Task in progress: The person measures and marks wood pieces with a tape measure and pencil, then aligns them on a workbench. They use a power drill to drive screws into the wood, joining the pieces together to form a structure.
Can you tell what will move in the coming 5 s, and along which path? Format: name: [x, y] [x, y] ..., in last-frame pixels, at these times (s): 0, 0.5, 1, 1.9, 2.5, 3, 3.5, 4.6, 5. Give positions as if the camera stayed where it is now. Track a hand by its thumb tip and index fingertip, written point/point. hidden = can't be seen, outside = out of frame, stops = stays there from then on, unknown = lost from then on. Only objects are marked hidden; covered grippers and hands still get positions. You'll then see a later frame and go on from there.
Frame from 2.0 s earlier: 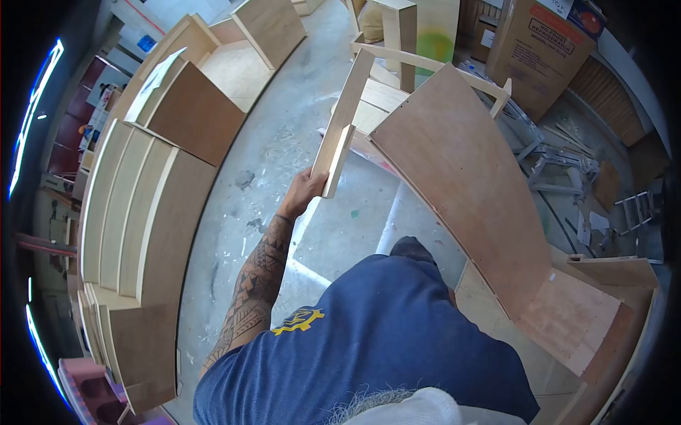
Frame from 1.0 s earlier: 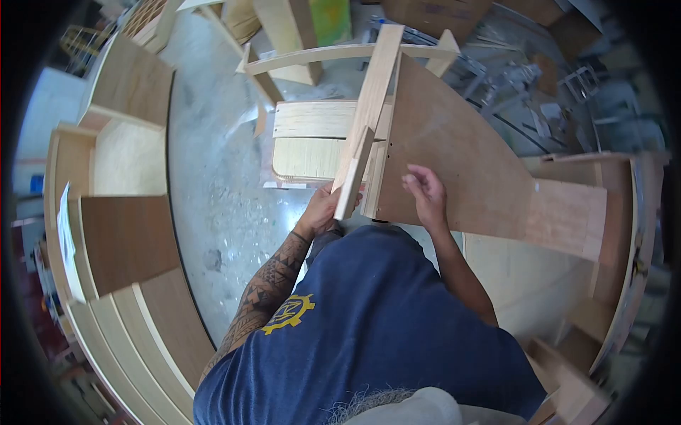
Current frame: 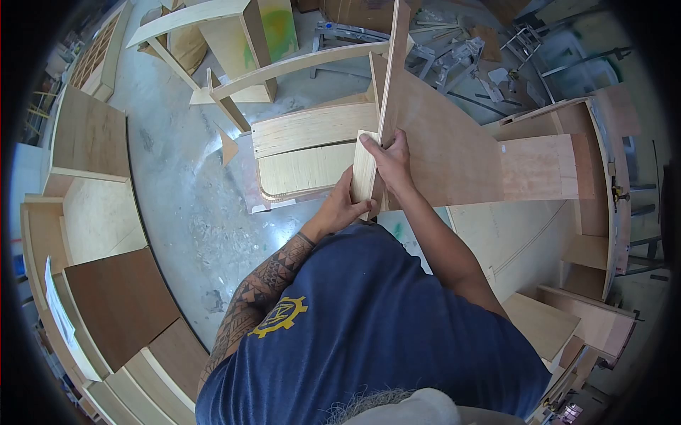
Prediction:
long plywood strip with attached wood block: [389, 109] [368, 114] [363, 126] [369, 124] [367, 123] [370, 126] [371, 130] [418, 157] [502, 226]
left hand: [374, 202]/[359, 162] [365, 195]/[360, 166] [365, 190]/[358, 181] [369, 189]/[362, 178] [368, 187]/[361, 176] [368, 190]/[361, 179] [369, 191]/[363, 182] [395, 216]/[403, 198] [464, 257]/[471, 242]
right hand: [364, 133]/[390, 127] [374, 141]/[383, 129] [397, 166]/[400, 161] [387, 177]/[394, 171] [384, 177]/[393, 170] [387, 182]/[391, 170] [390, 186]/[392, 171] [425, 294]/[427, 288] [473, 264]/[476, 255]

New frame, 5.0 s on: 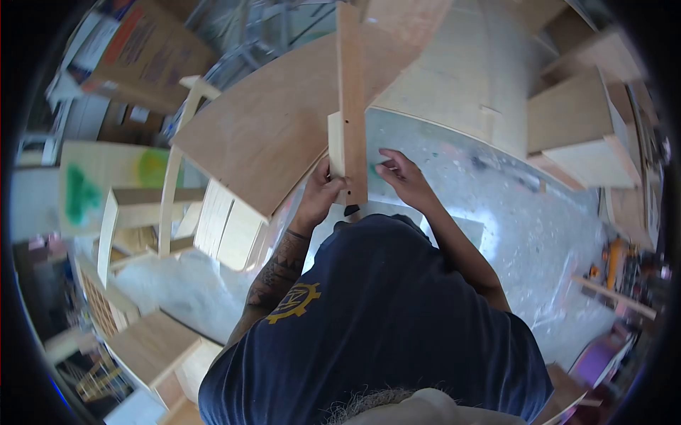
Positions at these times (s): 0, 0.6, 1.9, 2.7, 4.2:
long plywood strip with attached wood block: [352, 106] [502, 94] [544, 17] outside outside
left hand: [347, 179]/[347, 155] [484, 137]/[480, 115] [511, 13]/[505, 11] outside outside
right hand: [378, 164]/[382, 149] [484, 119]/[487, 118] [548, 26]/[543, 29] outside outside

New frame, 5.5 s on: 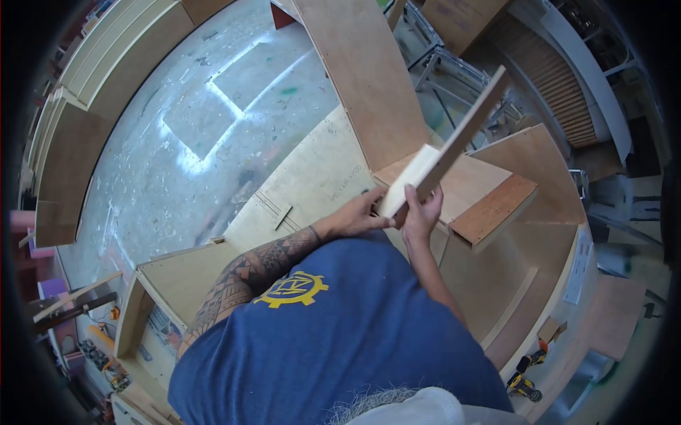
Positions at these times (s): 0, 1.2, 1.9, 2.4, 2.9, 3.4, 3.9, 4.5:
long plywood strip with attached wood block: [449, 151] outside outside outside outside outside outside outside
left hand: [391, 222]/[390, 189] [287, 54]/[283, 48] [245, 15]/[243, 16] outside outside outside outside outside
right hand: [408, 184]/[431, 175] [312, 21]/[327, 15] outside outside outside outside [268, 11]/[273, 18] [241, 34]/[239, 42]

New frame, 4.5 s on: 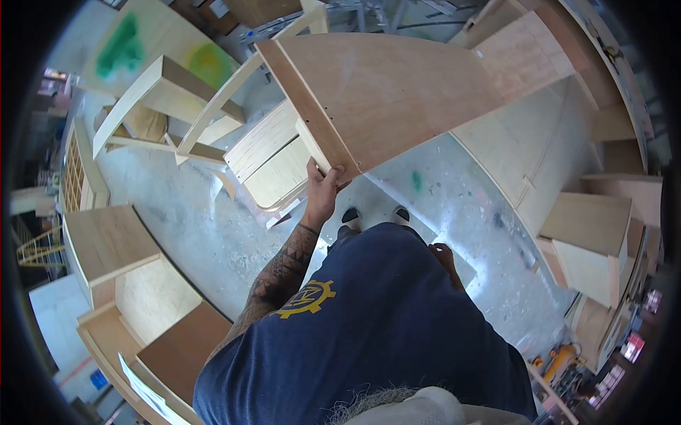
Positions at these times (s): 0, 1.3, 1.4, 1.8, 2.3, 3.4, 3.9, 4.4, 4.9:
long plywood strip with attached wood block: [309, 110] [598, 171] [606, 160] [619, 154] [633, 158] [631, 102] [630, 96] stops
yellow and black cordless drill driver: [612, 55] [612, 55] [612, 55] [612, 55] [612, 55] [612, 55] [617, 67] [630, 82] [632, 84]
left hand: [341, 166]/[330, 151] [552, 184]/[550, 170] [556, 179]/[552, 168] [582, 124]/[580, 119] [610, 123]/[609, 123] [607, 60]/[609, 58] [622, 65]/[619, 62] [632, 86]/[631, 84] [634, 89]/[632, 86]
right hand: [429, 243]/[434, 243] [585, 184]/[585, 182] [594, 172]/[595, 171] [611, 162]/[613, 166] [626, 158]/[626, 164] [631, 117]/[634, 120] [630, 108]/[630, 105] stops

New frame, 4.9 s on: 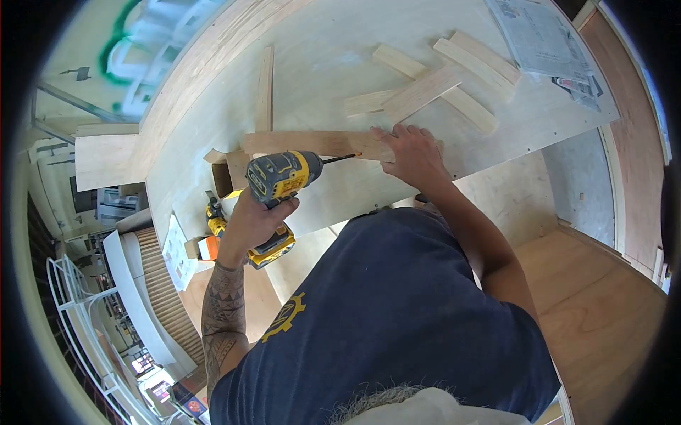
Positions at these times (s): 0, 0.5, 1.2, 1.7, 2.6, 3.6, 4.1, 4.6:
long plywood strip with attached wood block: [338, 145] [344, 144] [343, 141] [345, 143] [340, 143] [339, 143] [338, 142] [346, 133]
yellow and black cordless drill driver: [279, 191] [293, 172] [285, 159] [286, 165] [286, 173] [284, 179] [283, 181] [281, 186]
left hand: [295, 199]/[289, 184] [302, 185]/[297, 169] [297, 178]/[295, 165] [301, 182]/[295, 170] [294, 192]/[293, 179] [289, 197]/[284, 185] [288, 199]/[283, 187] [290, 203]/[287, 187]
right hand: [388, 160]/[376, 128] [388, 162]/[377, 129] [387, 163]/[377, 128] [387, 162]/[376, 128] [381, 169]/[392, 143] [365, 168]/[376, 154] [367, 167]/[376, 154] [367, 156]/[377, 145]

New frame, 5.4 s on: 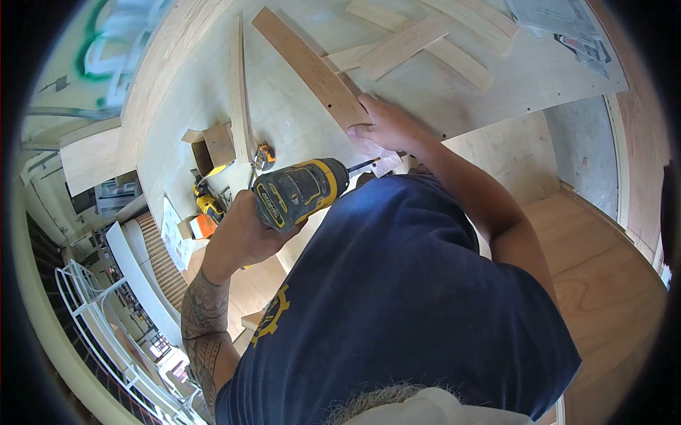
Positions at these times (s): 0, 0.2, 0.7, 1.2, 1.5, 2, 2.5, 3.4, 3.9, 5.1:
long plywood strip with attached wood block: [332, 91] [332, 91] [331, 91] [331, 92] [329, 92] [326, 97] [331, 94] [349, 120] [331, 179] [338, 160]
yellow and black cordless drill driver: [298, 194] [297, 201] [295, 205] [277, 190] [304, 213] [296, 216] [242, 201] [263, 245] [259, 256] [276, 247]
left hand: [304, 224]/[292, 194] [293, 225]/[278, 199] [292, 231]/[281, 206] [296, 207]/[290, 194] [291, 233]/[292, 195] [288, 242]/[289, 205] [261, 215]/[252, 200] [277, 245]/[272, 239] [273, 259]/[267, 251] [294, 256]/[286, 240]
right hand: [349, 129]/[360, 106] [350, 128]/[359, 102] [348, 128]/[358, 100] [349, 130]/[360, 101] [347, 131]/[358, 102] [348, 126]/[357, 103] [354, 128]/[364, 115] [375, 184]/[382, 174] [360, 227]/[357, 208] [349, 190]/[343, 197]

